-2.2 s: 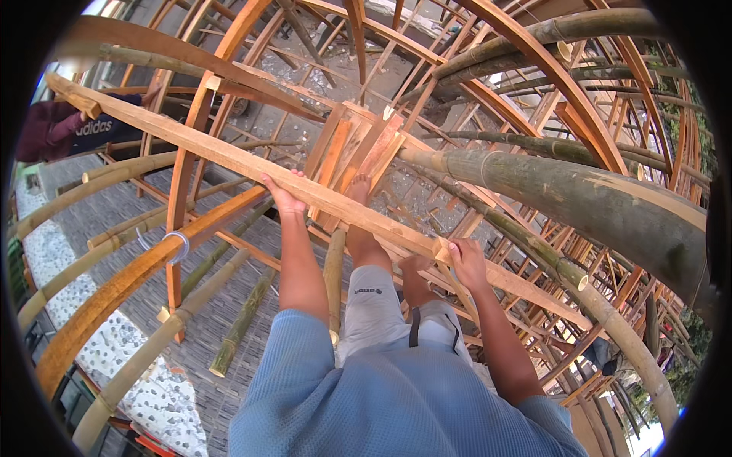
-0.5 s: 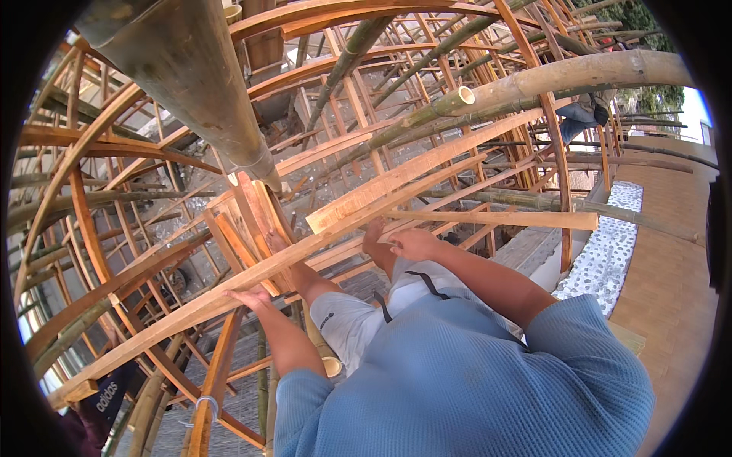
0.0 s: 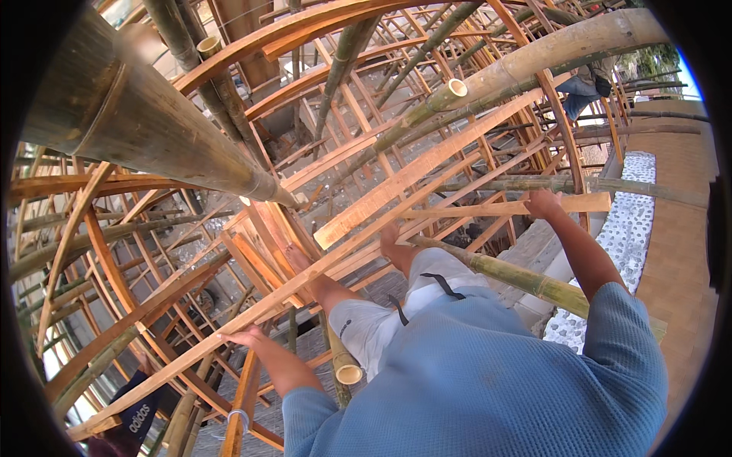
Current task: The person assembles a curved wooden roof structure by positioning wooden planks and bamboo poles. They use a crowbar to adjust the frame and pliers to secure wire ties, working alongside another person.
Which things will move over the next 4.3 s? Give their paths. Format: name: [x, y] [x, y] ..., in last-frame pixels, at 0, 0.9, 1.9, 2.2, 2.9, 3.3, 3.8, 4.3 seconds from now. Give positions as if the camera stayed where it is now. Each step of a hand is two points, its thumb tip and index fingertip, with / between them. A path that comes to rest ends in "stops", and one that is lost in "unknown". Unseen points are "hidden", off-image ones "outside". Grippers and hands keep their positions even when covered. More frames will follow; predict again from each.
long wooden plank: [300, 281] [273, 271] [140, 421] [149, 429] outside [301, 424] [370, 356] hidden
left hand: [217, 336]/[225, 324] [262, 269]/[269, 263] [160, 453]/[131, 407] [184, 453]/[150, 407] [257, 405]/[232, 370] [290, 395]/[278, 362] [216, 440]/[180, 375] unknown
right hand: [528, 203]/[533, 197] [445, 216]/[440, 209] [229, 349]/[212, 339] [262, 335]/[244, 326] outside outside unknown

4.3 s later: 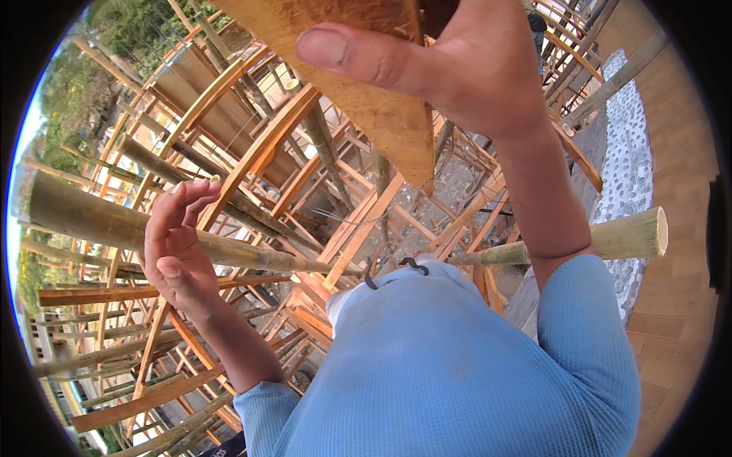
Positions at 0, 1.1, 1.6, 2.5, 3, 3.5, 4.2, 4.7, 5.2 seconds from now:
long wooden plank: [372, 86] [513, 87] [484, 8] [526, 40] [518, 93] [575, 79] [515, 77] [478, 85] hidden
left hand: [152, 273]/[176, 181] [358, 130]/[364, 124] outside [545, 36]/[515, 18] [525, 132]/[505, 103] [533, 146]/[508, 115] [390, 197]/[381, 180] [373, 224]/[360, 205] [360, 223]/[348, 210]
right hand: [280, 94]/outside [491, 109]/[515, 99] [461, 153]/[484, 139] [518, 207]/[514, 202] [585, 170]/[578, 153] [605, 37]/[611, 39] outside outside unknown

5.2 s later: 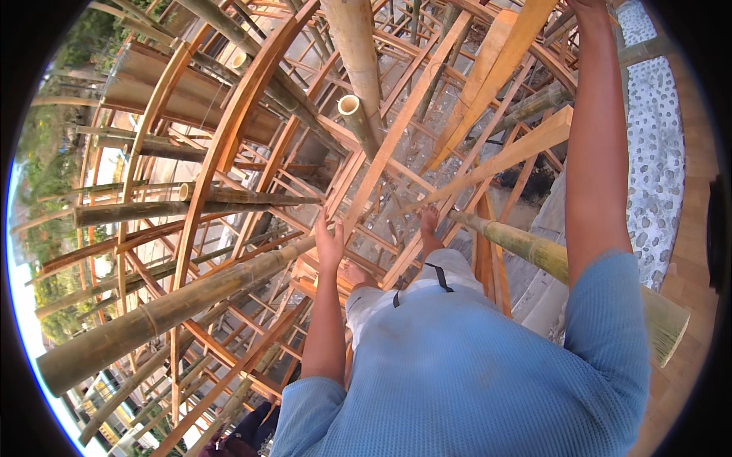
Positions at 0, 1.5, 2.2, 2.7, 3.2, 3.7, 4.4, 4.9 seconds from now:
long wooden plank: hidden [576, 79] [575, 78] [557, 82] hidden hidden [482, 169] [482, 169]
left hand: [340, 221]/[324, 207] outside outside outside [383, 4]/outside [330, 312]/[330, 316] [420, 369]/[418, 352] [409, 362]/[407, 348]

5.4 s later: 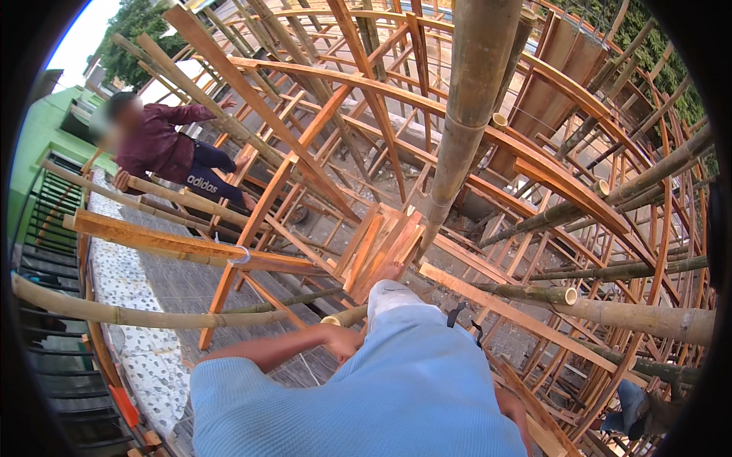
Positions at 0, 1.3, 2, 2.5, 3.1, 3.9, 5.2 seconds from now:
left hand: [360, 361]/[360, 361] [302, 267]/[304, 264] [220, 63]/[221, 64] [220, 67]/[221, 68] [238, 54]/[232, 60] [233, 325]/[236, 324] outside
right hand: [482, 397]/[482, 394] [504, 71]/[502, 68] [514, 105]/[536, 85] [520, 111]/[538, 92] [330, 78]/[328, 75] [233, 70]/[241, 64] [313, 197]/[318, 196]

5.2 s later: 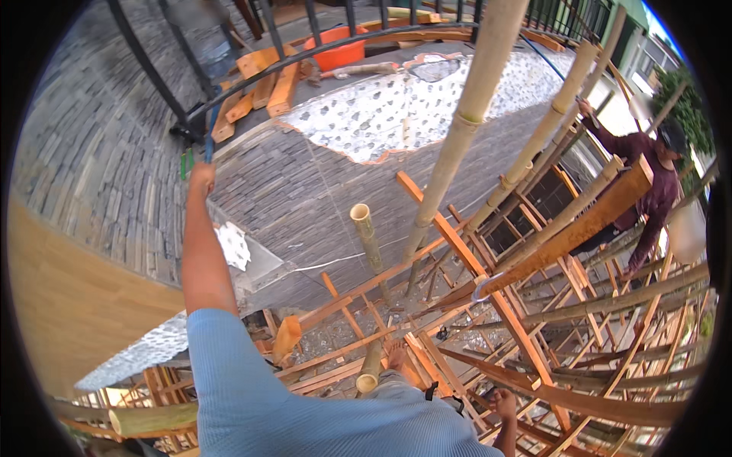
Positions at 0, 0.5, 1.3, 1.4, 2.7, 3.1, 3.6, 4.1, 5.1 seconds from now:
blue crowbar: [209, 143] [217, 165] [236, 212] [238, 213] [366, 337] [432, 373] [461, 419] outside outside
left hand: [207, 170]/[208, 178] [226, 218]/[225, 229] [273, 256]/[284, 259] [273, 249]/[287, 249] [410, 360]/[410, 371] [441, 372]/[438, 375] [471, 386]/[470, 393] [616, 406]/[634, 386] [646, 386]/[660, 363]
right hand: [494, 390]/[493, 391] [483, 389]/[483, 388] [500, 370]/[499, 371] [500, 365]/[499, 367] [437, 326]/[416, 331] [420, 342]/[417, 345] [481, 410]/[482, 413] outside unknown

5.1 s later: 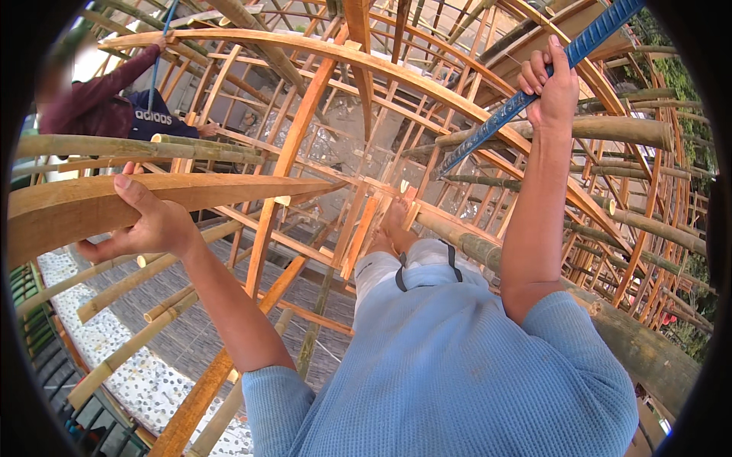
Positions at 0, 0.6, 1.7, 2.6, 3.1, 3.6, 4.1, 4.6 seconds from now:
blue crowbar: [549, 78] [606, 110] [596, 90] [570, 75] [602, 94] [596, 109] [591, 115] [564, 121]
left hand: [120, 170]/[81, 224] [131, 167]/[83, 225] [123, 161]/[80, 218] [126, 189]/[85, 246] [117, 177]/[76, 233] [119, 183]/[79, 245] [135, 199]/[94, 272] [306, 287]/[230, 191]
right hand: [549, 41]/[550, 66] [591, 82]/[592, 107] [584, 74]/[588, 92] [557, 55]/[562, 79] [597, 72]/[599, 92] [571, 96]/[579, 116] [572, 99]/[575, 118] [538, 119]/[538, 131]

